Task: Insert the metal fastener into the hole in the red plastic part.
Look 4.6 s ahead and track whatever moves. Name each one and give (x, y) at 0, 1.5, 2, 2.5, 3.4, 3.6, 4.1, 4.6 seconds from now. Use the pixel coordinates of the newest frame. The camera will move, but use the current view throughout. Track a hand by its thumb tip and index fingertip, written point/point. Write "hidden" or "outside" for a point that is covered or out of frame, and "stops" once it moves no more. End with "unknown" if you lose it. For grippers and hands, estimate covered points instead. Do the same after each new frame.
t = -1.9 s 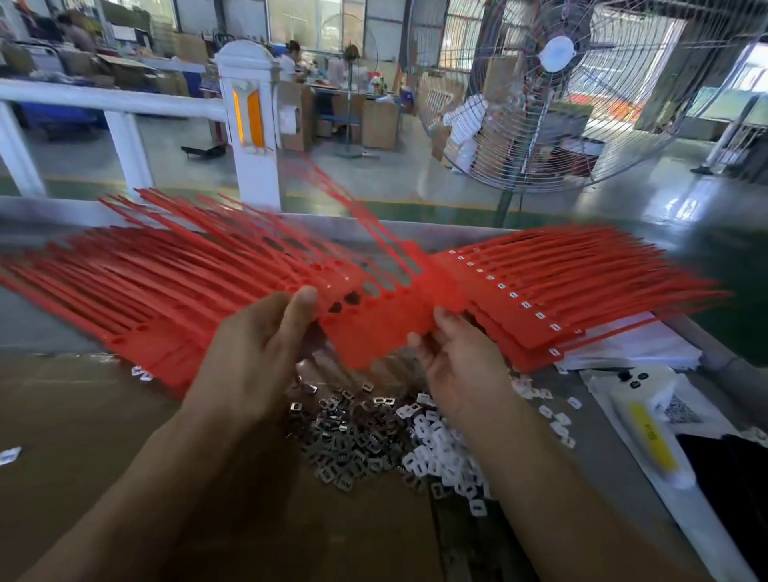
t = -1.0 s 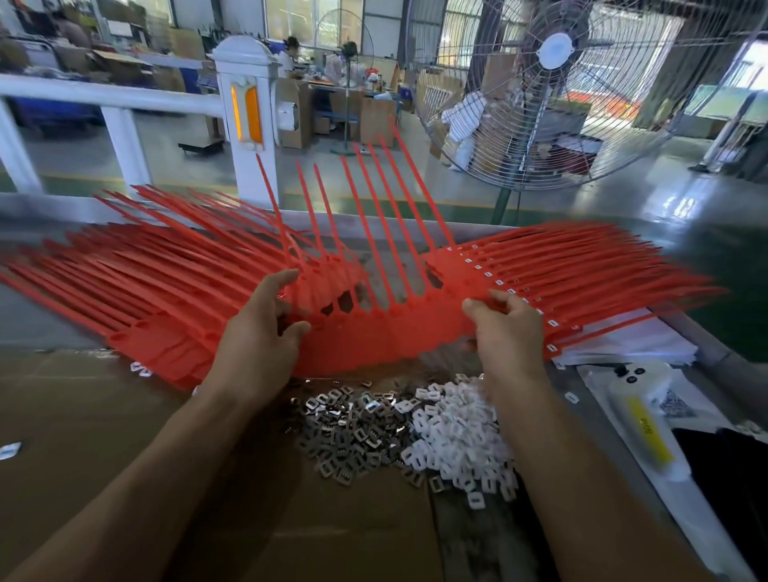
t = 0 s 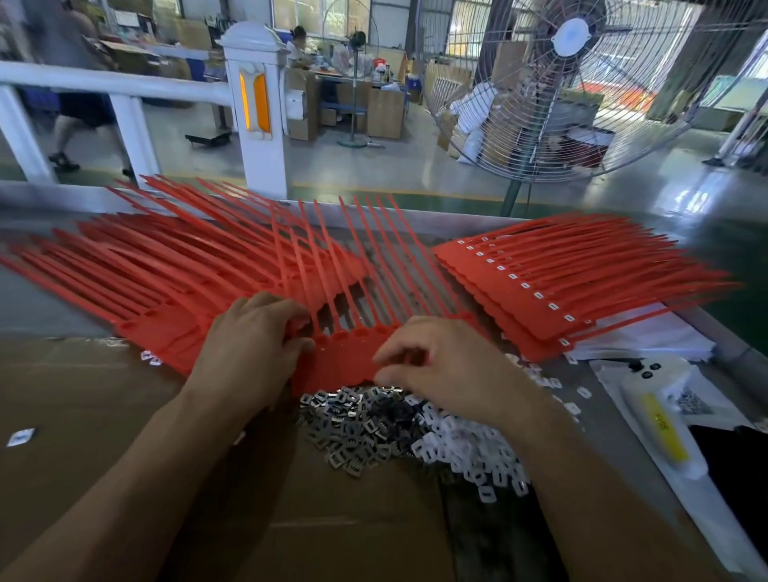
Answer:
red plastic seal strip: (384, 349) (361, 362) stops
small metal fastener: hidden (360, 340) (365, 341) (300, 333) (296, 343) (302, 347) stops
left hand: (311, 339)/(310, 310) (341, 331)/(352, 324) (372, 351)/(371, 338) (299, 332)/(296, 329) (284, 340)/(295, 341) (296, 341)/(297, 344) (300, 341)/(294, 345) (293, 318)/(291, 328)
right hand: (372, 379)/(373, 367) (365, 347)/(366, 344) (372, 337)/(365, 349) (371, 344)/(368, 343) (362, 357)/(360, 351) (326, 400)/(330, 382) (338, 402)/(339, 400) (344, 402)/(347, 401)

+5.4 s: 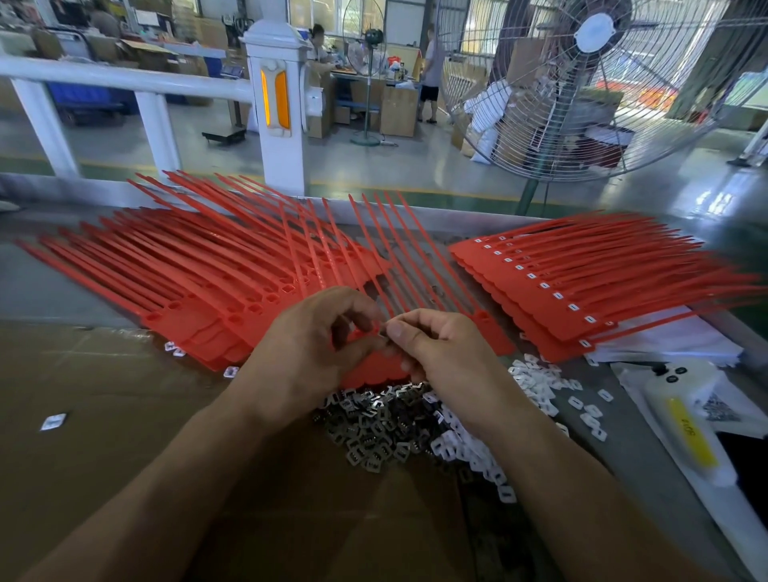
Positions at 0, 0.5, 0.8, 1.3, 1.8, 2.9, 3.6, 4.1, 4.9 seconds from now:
small metal fastener: (383, 330) (372, 329) (342, 334) (342, 340) (340, 340) hidden hidden hidden hidden
small metal fastener: hidden hidden hidden hidden (389, 398) (389, 330) (371, 325) (365, 333) (362, 337)
left hand: (385, 343)/(385, 324) (375, 336)/(370, 329) (342, 330)/(337, 327) (344, 336)/(340, 330) (319, 321)/(330, 320) (390, 339)/(392, 333) (374, 326)/(372, 319) (366, 324)/(361, 319) (347, 333)/(361, 328)
right hand: (391, 320)/(379, 335) (393, 318)/(383, 329) (389, 337)/(386, 343) (386, 385)/(386, 379) (391, 400)/(391, 395) (395, 335)/(390, 340) (407, 321)/(397, 332) (402, 330)/(402, 343) (387, 406)/(385, 388)

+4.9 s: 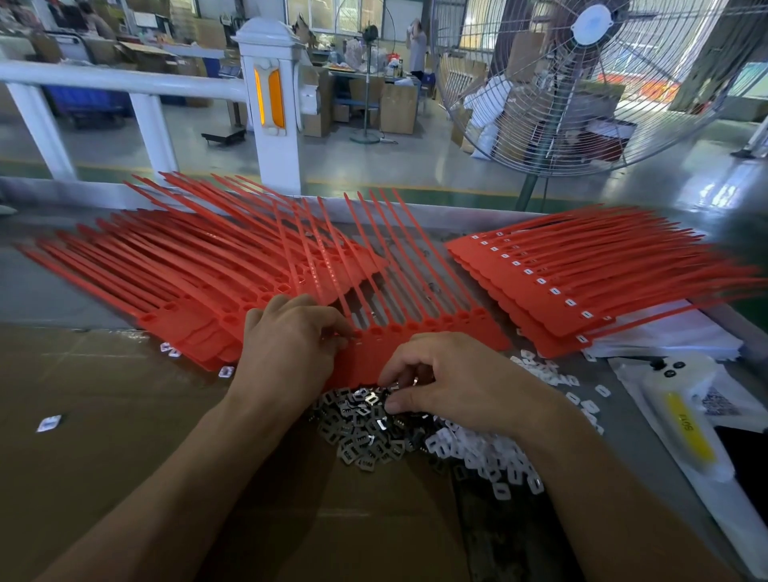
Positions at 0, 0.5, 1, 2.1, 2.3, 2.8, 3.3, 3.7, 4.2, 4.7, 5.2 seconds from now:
red plastic seal strip: (389, 346) (389, 346) (389, 346) (389, 346) (389, 346) (389, 346) (389, 346) (389, 346) (394, 337) (363, 350) (375, 352)
small metal fastener: hidden (382, 392) (398, 339) (396, 328) (395, 330) (368, 322) (378, 332) (367, 334) (367, 336) stops
small metal fastener: hidden hidden hidden hidden hidden hidden hidden hidden hidden (372, 394) (382, 378)
left hand: (342, 331)/(356, 326) (339, 323)/(356, 316) (379, 334)/(390, 328) (397, 337)/(395, 337) (396, 341)/(393, 331) (369, 322)/(364, 318) (380, 322)/(375, 316) (366, 324)/(366, 314) (386, 342)/(375, 319) (358, 326)/(358, 322) (357, 318)/(360, 318)
right hand: (382, 405)/(379, 387) (381, 388)/(387, 389) (402, 336)/(394, 336) (400, 327)/(393, 332) (398, 329)/(394, 340) (411, 319)/(408, 327) (409, 330)/(412, 332) (408, 333)/(409, 332) (374, 405)/(379, 385) (373, 394)/(379, 387) (388, 374)/(374, 377)

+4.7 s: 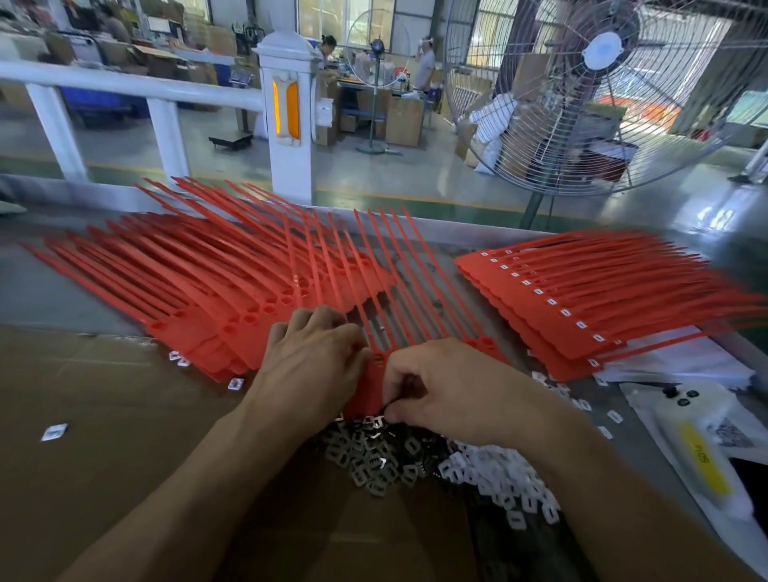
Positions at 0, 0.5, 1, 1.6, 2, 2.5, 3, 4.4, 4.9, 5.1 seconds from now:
red plastic seal strip: (382, 370) (389, 371) (402, 381) stops
small metal fastener: (384, 412) (395, 396) (409, 341) (404, 335) (413, 342) (400, 358) stops
small metal fastener: hidden hidden hidden hidden hidden hidden hidden (412, 379) (423, 355) (424, 346)
left hand: (371, 342)/(370, 337) (371, 334)/(373, 333) (404, 347)/(407, 334) (407, 338)/(403, 342) (385, 344)/(375, 332) (393, 372)/(374, 339) stops
right hand: (385, 412)/(391, 406) (400, 392)/(387, 395) (417, 337)/(404, 346) (406, 333)/(405, 339) (412, 335)/(413, 345) (397, 344)/(403, 351) (408, 349)/(396, 346) (413, 376)/(413, 378) (422, 346)/(425, 353) (427, 333)/(426, 346)

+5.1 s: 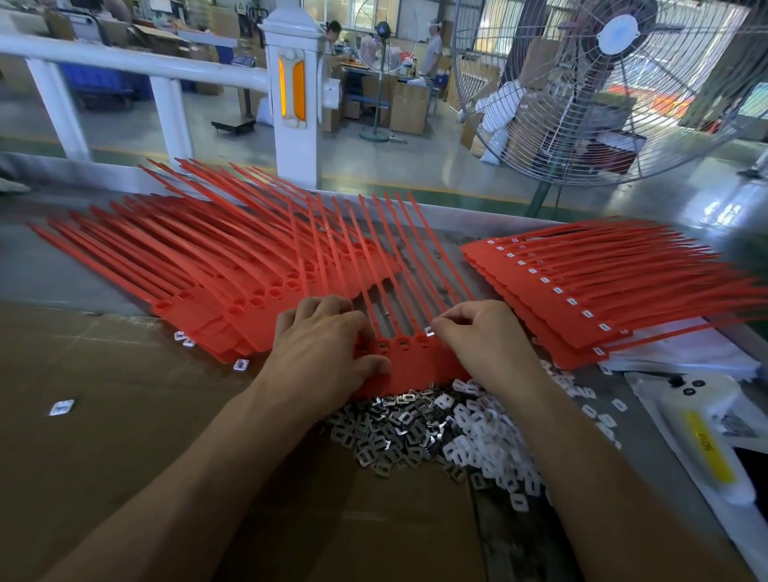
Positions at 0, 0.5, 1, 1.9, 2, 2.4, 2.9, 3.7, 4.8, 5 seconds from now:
small metal fastener: hidden hidden hidden (432, 346) (441, 335) (442, 328) (438, 346) (445, 335) (445, 348) (444, 351)
right hand: (433, 318)/(431, 331) (419, 328)/(424, 338) (429, 333)/(425, 340) (432, 348)/(432, 345) (440, 334)/(437, 329) (445, 317)/(445, 321) (439, 331)/(440, 345) (448, 323)/(443, 331) (442, 349)/(448, 345) (446, 338)/(448, 341)

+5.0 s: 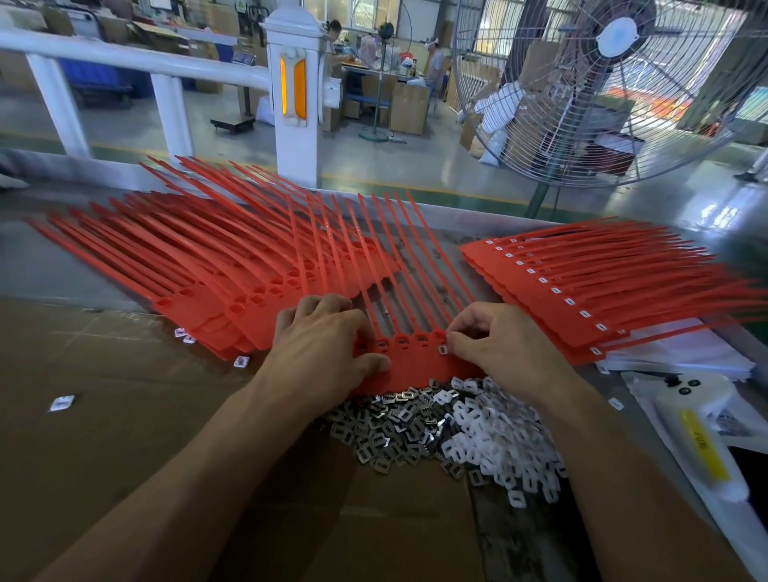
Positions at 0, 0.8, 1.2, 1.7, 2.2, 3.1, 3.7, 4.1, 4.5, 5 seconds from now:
small metal fastener: (443, 349) (443, 349) (443, 349) (443, 349) (442, 344) (453, 330) (457, 333) hidden hidden hidden
right hand: (445, 337)/(447, 340) (442, 326)/(433, 330) (436, 327)/(437, 327) (458, 329)/(444, 322) (440, 336)/(439, 338) (454, 321)/(461, 328) (457, 333)/(449, 334) (421, 380)/(434, 380) (425, 367)/(433, 368) (440, 347)/(444, 350)

